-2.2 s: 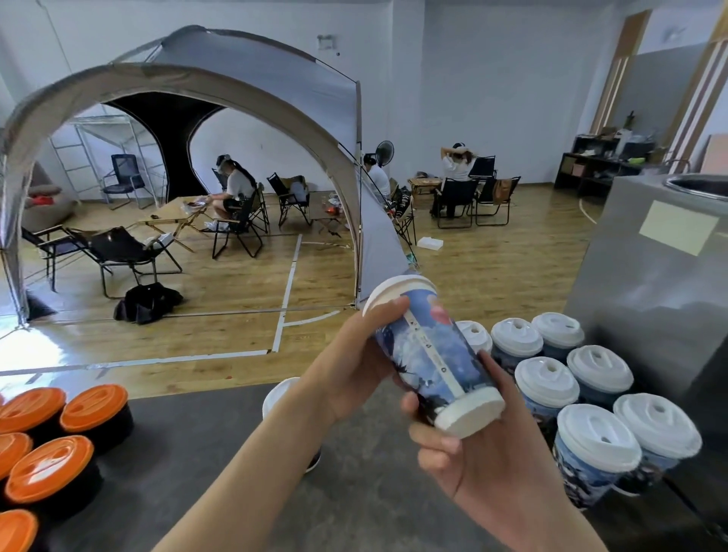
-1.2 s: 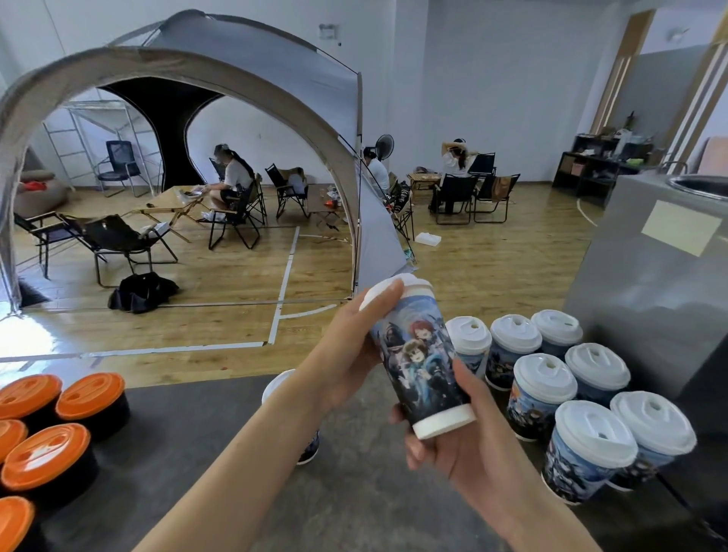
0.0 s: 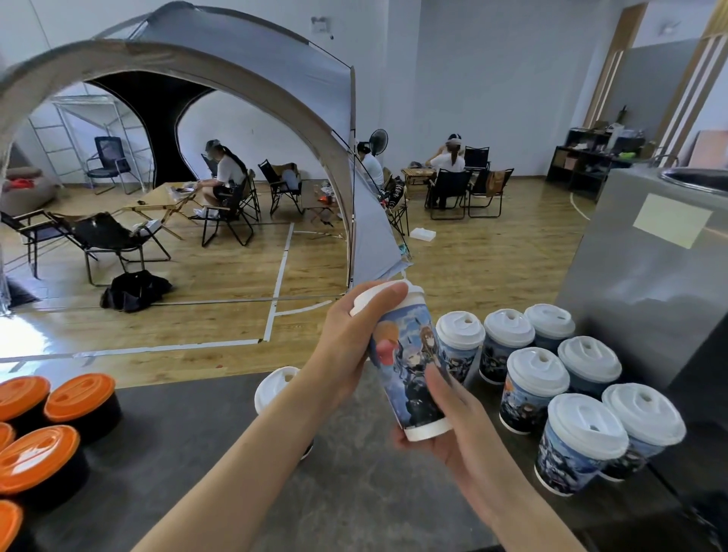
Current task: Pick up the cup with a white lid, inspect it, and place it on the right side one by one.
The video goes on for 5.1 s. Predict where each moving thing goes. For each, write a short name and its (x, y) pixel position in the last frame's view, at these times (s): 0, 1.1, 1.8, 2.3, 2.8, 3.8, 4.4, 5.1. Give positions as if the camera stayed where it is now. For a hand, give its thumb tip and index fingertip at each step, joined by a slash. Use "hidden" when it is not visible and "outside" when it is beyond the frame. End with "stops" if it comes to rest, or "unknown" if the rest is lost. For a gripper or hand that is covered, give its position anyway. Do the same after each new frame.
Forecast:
blue illustrated cup with white lid: (407, 361) (419, 363) (419, 378) (447, 423) (474, 384) stops
blue illustrated cup with white lid: (282, 410) (282, 410) (282, 410) (282, 410) (282, 410) (348, 443) (360, 441) (362, 441)
left hand: (406, 289)/(407, 295) (405, 293)/(401, 288) (427, 448)/(397, 376) (467, 448)/(431, 395) (484, 425)/(462, 382) (372, 464)/(348, 395) (374, 451)/(347, 396) (378, 447)/(362, 397)
right hand: (419, 371)/(388, 371) (444, 368)/(402, 368) (395, 377)/(435, 335) (436, 476)/(464, 434) (486, 456)/(488, 436) (317, 490)/(331, 425) (336, 494)/(358, 433) (336, 482)/(353, 429)

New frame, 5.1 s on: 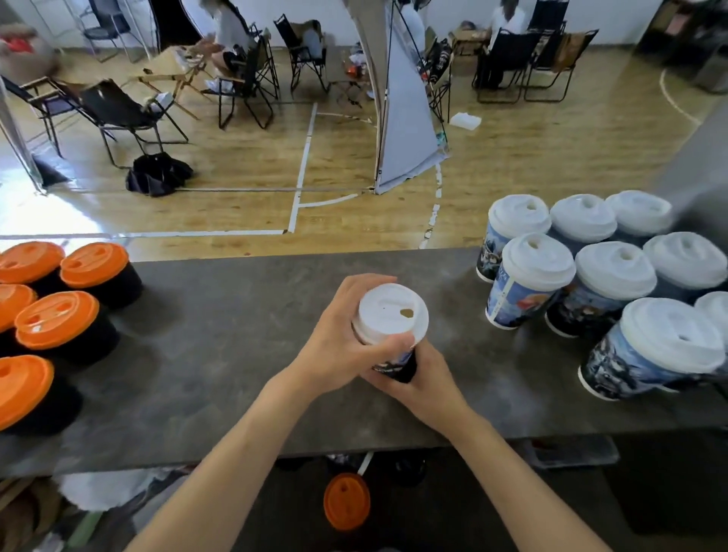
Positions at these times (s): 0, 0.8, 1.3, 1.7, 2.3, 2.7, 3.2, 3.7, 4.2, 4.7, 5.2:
blue illustrated cup with white lid: (391, 330) (402, 329) (410, 341) (414, 336) (417, 333) (403, 323) (415, 328) (412, 322) (424, 326) (416, 318) (420, 319)
left hand: (413, 338)/(396, 284) (437, 333)/(404, 274) (445, 342)/(434, 299) (443, 351)/(423, 295) (455, 344)/(420, 291) (438, 306)/(407, 271) (419, 249)/(438, 247) (430, 254)/(430, 256) (413, 248)/(438, 259) (426, 247)/(434, 251) (423, 239)/(427, 250)
right hand: (362, 367)/(383, 317) (368, 366)/(390, 318) (370, 375)/(386, 320) (376, 374)/(392, 321) (375, 372)/(396, 314) (374, 372)/(400, 318) (395, 359)/(379, 330) (390, 345)/(391, 312) (450, 311)/(378, 330) (414, 333)/(393, 318) (439, 323)/(382, 318)

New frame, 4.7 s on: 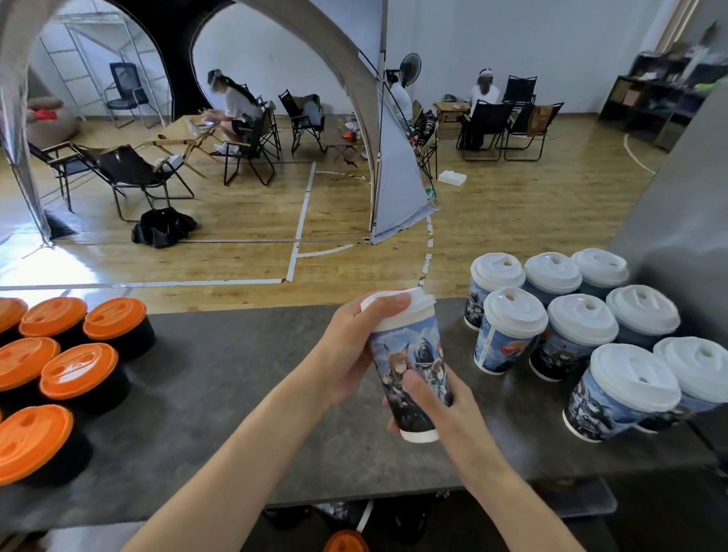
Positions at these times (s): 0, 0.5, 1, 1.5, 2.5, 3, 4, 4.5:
blue illustrated cup with white lid: (408, 364) (412, 366) (418, 370) (415, 367) (424, 356) (426, 329) (438, 352) (474, 386)
left hand: (414, 305)/(422, 306) (410, 299)/(415, 306) (422, 309)/(434, 302) (422, 309)/(429, 310) (421, 292)/(440, 299) (421, 267)/(428, 291) (448, 403)/(417, 331) (453, 397)/(454, 336)
right hand: (406, 377)/(389, 365) (425, 369)/(379, 365) (406, 394)/(397, 371) (423, 380)/(392, 371) (447, 342)/(388, 361) (459, 314)/(395, 341) (417, 347)/(454, 315) (453, 440)/(494, 390)

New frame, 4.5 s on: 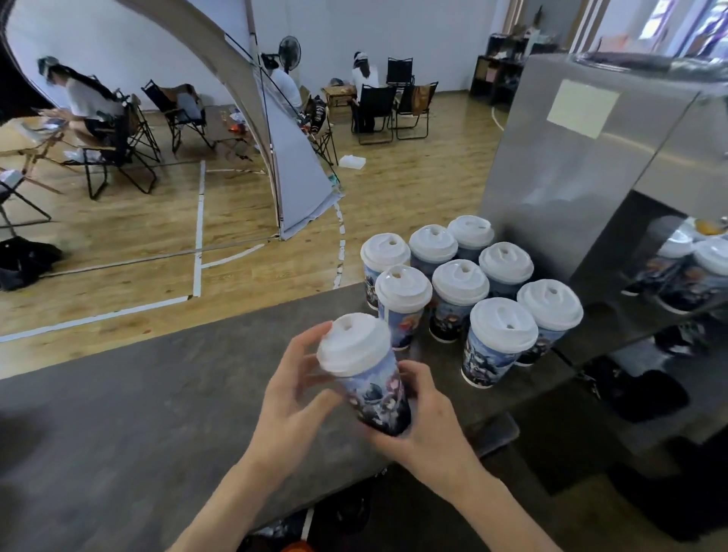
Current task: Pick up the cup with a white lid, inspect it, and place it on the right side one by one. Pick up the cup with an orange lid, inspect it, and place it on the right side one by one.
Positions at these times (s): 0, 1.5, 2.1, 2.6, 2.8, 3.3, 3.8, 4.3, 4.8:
blue illustrated cup with white lid: (366, 373) (426, 352) stops
black cup with orange lid: outside outside outside outside outside (210, 414) (238, 399) (252, 397) (258, 393)
black cup with orange lid: outside outside outside outside outside (53, 442) (113, 412) (124, 413) (124, 413)
left hand: (345, 391)/(337, 329) (189, 463)/(178, 440) outside outside outside (67, 469)/(30, 406) (154, 418)/(144, 377) (207, 384)/(233, 369) (212, 374)/(232, 356)
right hand: (356, 431)/(389, 371) (281, 457)/(286, 414) (133, 524)/(128, 495) outside outside (192, 461)/(202, 402) (210, 450)/(231, 371) (217, 436)/(243, 372) (225, 434)/(249, 366)

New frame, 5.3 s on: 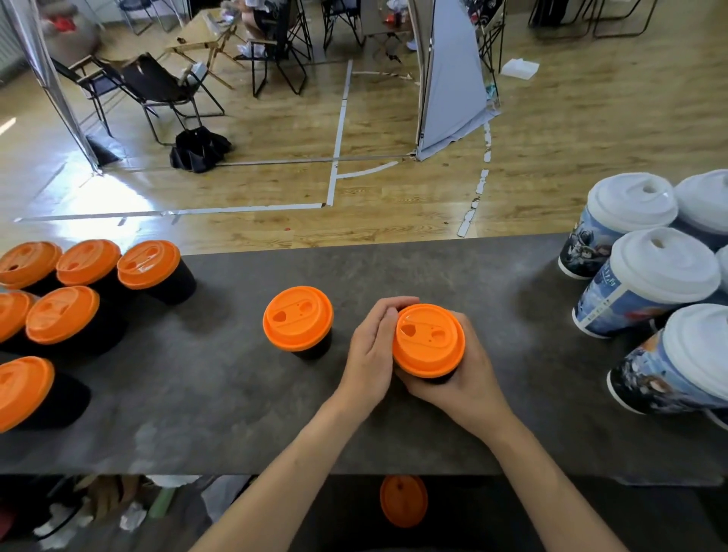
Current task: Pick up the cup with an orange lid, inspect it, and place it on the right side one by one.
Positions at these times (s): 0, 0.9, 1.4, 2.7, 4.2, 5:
black cup with orange lid: (429, 345) (427, 340) (425, 342) (419, 346) (418, 347) (411, 343)
left hand: (391, 307)/(414, 302) (390, 300)/(410, 296) (393, 301)/(417, 301) (381, 313)/(406, 313) (383, 319)/(409, 310) (373, 309)/(405, 307)
right hand: (394, 376)/(424, 314) (387, 375)/(425, 307) (391, 378)/(427, 310) (386, 386)/(422, 323) (386, 385)/(418, 318) (382, 378)/(408, 319)

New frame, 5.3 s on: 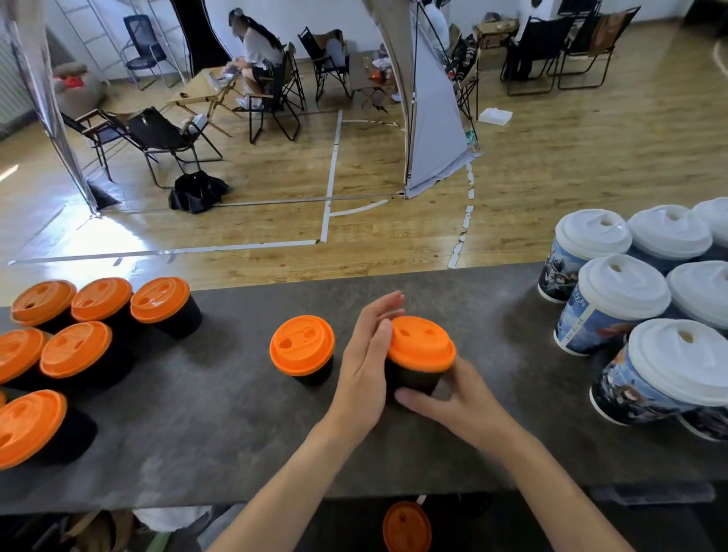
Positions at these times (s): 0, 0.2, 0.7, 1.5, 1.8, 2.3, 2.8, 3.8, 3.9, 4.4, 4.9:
black cup with orange lid: (417, 357) (424, 336) (446, 320) (466, 302) (456, 303) (469, 305) (470, 299) (444, 357) stops
black cup with orange lid: (303, 349) (303, 349) (303, 349) (303, 349) (303, 349) (303, 349) (303, 349) (304, 347) (306, 347) (350, 352) (336, 411)
left hand: (386, 318)/(402, 299) (442, 370)/(404, 263) (474, 412)/(419, 232) (492, 397)/(444, 201) (482, 377)/(451, 211) (463, 376)/(469, 211) (492, 390)/(451, 212) (333, 369)/(295, 312) (339, 370)/(294, 313) (368, 374)/(330, 289) (296, 392)/(317, 364)
right hand: (393, 392)/(400, 339) (420, 344)/(413, 302) (481, 291)/(393, 303) (474, 280)/(386, 288) (528, 267)/(409, 281) (520, 270)/(416, 275) (506, 264)/(403, 279) (420, 392)/(445, 337) (419, 394)/(446, 335) (386, 353)/(362, 310) (314, 460)/(331, 383)

